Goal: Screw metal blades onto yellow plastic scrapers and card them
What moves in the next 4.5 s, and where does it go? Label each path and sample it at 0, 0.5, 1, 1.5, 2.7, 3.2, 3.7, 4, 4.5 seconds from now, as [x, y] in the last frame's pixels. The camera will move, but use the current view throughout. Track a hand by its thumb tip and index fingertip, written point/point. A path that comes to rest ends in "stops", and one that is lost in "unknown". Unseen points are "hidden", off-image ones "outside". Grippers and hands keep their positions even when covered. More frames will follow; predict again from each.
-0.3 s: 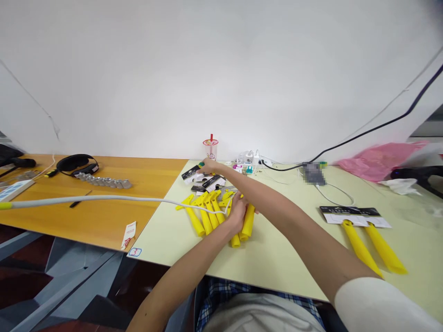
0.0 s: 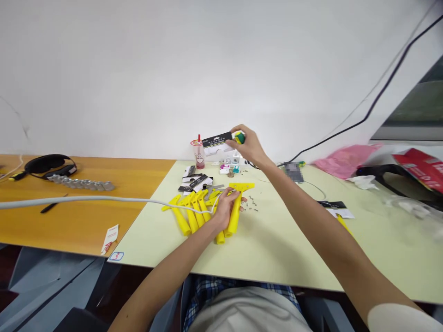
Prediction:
green and yellow screwdriver: [239, 138] [281, 189] [279, 193] [275, 195] hidden hidden [270, 190] [280, 201] [282, 199]
yellow plastic scraper: [235, 207] [238, 164] [227, 145] [220, 140] [194, 125] [190, 125] [213, 134] [255, 153] [265, 160]
black and white packaging card: [217, 143] [260, 177] [258, 173] [260, 188] hidden hidden hidden hidden [271, 196]
black and white packaging card: hidden hidden hidden hidden hidden hidden [250, 172] [266, 178] [265, 177]
left hand: [244, 191]/[236, 191] [239, 148]/[233, 148] [225, 132]/[223, 129] [217, 121]/[216, 120] [185, 92]/[188, 95] [175, 90]/[181, 92] [190, 105]/[207, 112] [250, 123]/[254, 137] [274, 147]/[265, 145]
right hand: [227, 141]/[230, 134] [267, 172]/[271, 174] [270, 173]/[272, 179] [266, 176]/[269, 183] unknown

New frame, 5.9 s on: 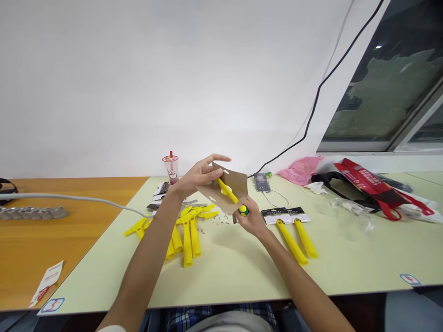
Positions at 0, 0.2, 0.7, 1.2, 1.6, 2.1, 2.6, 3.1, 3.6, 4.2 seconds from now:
green and yellow screwdriver: [244, 210] [242, 209] [242, 207] [243, 204] [247, 209] [306, 254] [312, 269] [328, 288] [314, 298] [305, 289]
yellow plastic scraper: [226, 190] [217, 204] [222, 197] [232, 189] [229, 184] [278, 217] [278, 235] [289, 237] [290, 234] [279, 236]
black and white packaging card: [235, 218] hidden hidden hidden hidden [302, 270] [302, 277] [315, 260] [315, 255] [305, 258]
black and white packaging card: [225, 188] [214, 206] [210, 194] [225, 176] [218, 166] [261, 190] [271, 212] [268, 217] [282, 205] [268, 202]
left hand: [224, 172]/[229, 165] [219, 184]/[218, 189] [214, 186]/[217, 181] [230, 173]/[228, 166] [222, 158]/[216, 152] [270, 194]/[271, 177] [284, 221]/[307, 200] [277, 211]/[265, 217] [280, 195]/[284, 191] [274, 208]/[268, 195]
right hand: [231, 204]/[230, 207] [231, 204]/[228, 197] [230, 201]/[231, 194] [231, 198]/[234, 192] [235, 201]/[238, 191] [284, 241]/[285, 230] [286, 254]/[286, 244] [306, 264]/[299, 245] [308, 276]/[284, 257] [288, 272]/[276, 256]

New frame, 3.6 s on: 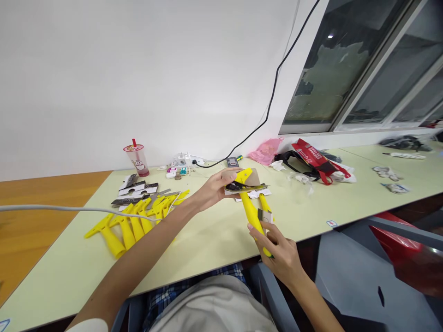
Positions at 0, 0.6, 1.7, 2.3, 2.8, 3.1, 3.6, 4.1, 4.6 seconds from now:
green and yellow screwdriver: [267, 252] [262, 247] [226, 196] [228, 180] [218, 181] [200, 187] [191, 196] [186, 187] [174, 189]
yellow plastic scraper: [250, 207] [244, 210] [236, 218] stops
black and white packaging card: [265, 219] [260, 223] [209, 193] [223, 188] [220, 186] stops
black and white packaging card: [244, 183] [235, 183] hidden [223, 194] stops
yellow plastic scraper: [110, 237] [110, 237] [110, 237] [116, 234] [91, 204] [137, 178] [168, 196] [152, 195] [150, 192]
left hand: [239, 174]/[245, 171] [239, 187]/[235, 176] [132, 274]/[120, 288] [121, 229]/[114, 230] [93, 212]/[85, 198] [132, 177]/[143, 178] [168, 187]/[174, 188] [147, 181]/[154, 182] [146, 182]/[150, 184]
right hand: [264, 237]/[246, 226] [250, 237]/[241, 227] [215, 194]/[212, 194] [223, 182]/[225, 180] [210, 182]/[212, 181] [192, 193]/[195, 193] [187, 202]/[185, 197] [179, 189]/[180, 189] [175, 198]/[174, 194]

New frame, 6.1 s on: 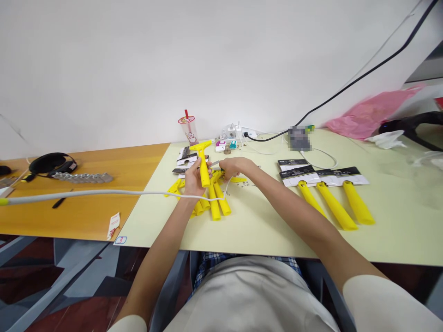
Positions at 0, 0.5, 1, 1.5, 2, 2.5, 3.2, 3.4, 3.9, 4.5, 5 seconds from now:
green and yellow screwdriver: hidden hidden [227, 157] [240, 125] [282, 91] [291, 88] [282, 110] [286, 109] [300, 96] [264, 106] [259, 110]
yellow plastic scraper: [204, 166] [202, 165] [201, 165] [206, 167] [222, 132] [222, 110] [222, 122] [223, 121] [218, 124] [217, 135] [214, 140]
metal scraper blade: hidden hidden [217, 165] [221, 141] [236, 92] [232, 88] [241, 111] [240, 111] [245, 95] [230, 87] [220, 92]
yellow plastic clamp plate: hidden hidden hidden [232, 141] [253, 100] [252, 109] [264, 138] [266, 137] [275, 123] hidden hidden
left hand: [203, 155]/[207, 156] [201, 155]/[205, 156] [201, 156]/[204, 157] [207, 157]/[206, 158] [229, 103]/[229, 111] [234, 72]/[232, 105] [248, 107]/[239, 130] [248, 109]/[243, 119] [246, 100]/[234, 121] [245, 85]/[242, 106] [242, 87]/[234, 118]
right hand: [227, 185]/[222, 173] [228, 183]/[226, 173] [228, 167]/[227, 162] [226, 128]/[229, 130] [261, 67]/[261, 84] [252, 77]/[263, 95] [254, 119]/[254, 122] [257, 116]/[256, 123] [262, 99]/[262, 108] [260, 98]/[248, 108] [260, 112]/[237, 110]

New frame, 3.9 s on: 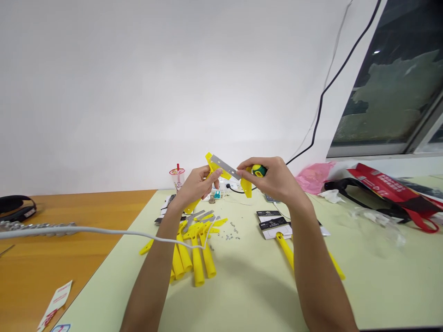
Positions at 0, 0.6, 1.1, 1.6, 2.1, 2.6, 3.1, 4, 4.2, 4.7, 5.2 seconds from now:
green and yellow screwdriver: [259, 172] [239, 173] [236, 175] [233, 176] [236, 181] [236, 180] [235, 182] [258, 170] [254, 171] [244, 173] [245, 173]
yellow plastic scraper: [206, 183] [206, 191] [203, 195] [201, 193] [193, 192] [193, 194] [193, 199] [192, 196] [196, 196] [200, 199] [200, 199]
metal scraper blade: [226, 167] [216, 159] [209, 161] [207, 165] [210, 167] [209, 167] [210, 174] [211, 173] [215, 174] [218, 175] [213, 167]
yellow plastic clamp plate: [246, 186] hidden hidden hidden [235, 201] [236, 200] [238, 202] [235, 171] [228, 168] [220, 169] [217, 171]
left hand: [226, 170]/[218, 181] [225, 162]/[224, 171] [223, 162]/[219, 178] [220, 163]/[221, 179] [217, 170]/[222, 178] [216, 170]/[207, 191] [218, 173]/[207, 189] [219, 173]/[214, 179] [222, 174]/[217, 181] [220, 172]/[220, 175] [219, 173]/[217, 174]
right hand: [236, 171]/[237, 175] [235, 169]/[228, 173] [237, 176]/[221, 173] [225, 175]/[222, 177] [215, 183]/[223, 189] [217, 181]/[223, 187] [218, 185]/[224, 191] [233, 166]/[236, 166] [230, 167]/[231, 166] [227, 170]/[225, 165] [224, 173]/[226, 174]

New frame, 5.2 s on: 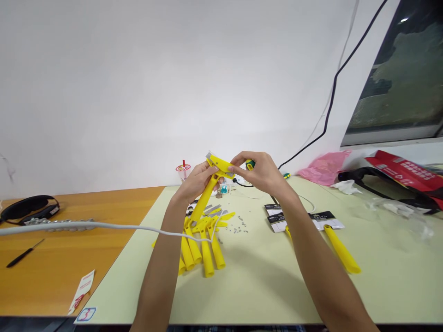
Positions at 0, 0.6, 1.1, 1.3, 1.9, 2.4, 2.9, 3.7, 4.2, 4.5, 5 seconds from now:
yellow plastic scraper: [206, 194] [219, 198] [226, 195] [224, 194] [219, 196] [219, 194] [219, 193] [216, 195] [216, 195] [218, 194] [226, 197]
metal scraper blade: [217, 161] hidden hidden hidden [225, 163] [228, 164] [231, 163] [231, 163] [229, 164] [231, 165] [234, 167]
yellow plastic clamp plate: [221, 165] [224, 169] [227, 169] [225, 169] [227, 172] [232, 174] [232, 172] [231, 173] [231, 173] [233, 174] [237, 175]
left hand: [224, 167]/[222, 168] [235, 176]/[229, 173] [240, 172]/[236, 175] [237, 168]/[235, 174] [235, 177]/[236, 177] [237, 175]/[236, 178] [235, 173]/[234, 177] [236, 177]/[235, 177] [235, 176]/[238, 174] [237, 177]/[239, 175] [212, 172]/[213, 171]
right hand: [229, 167]/[231, 168] [231, 162]/[231, 165] [237, 160]/[237, 164] [234, 160]/[234, 166] [231, 169]/[233, 172] [231, 170]/[236, 173] [230, 170]/[238, 174] [230, 171]/[239, 174] [229, 170]/[232, 176] [231, 171]/[234, 180] [235, 172]/[239, 180]

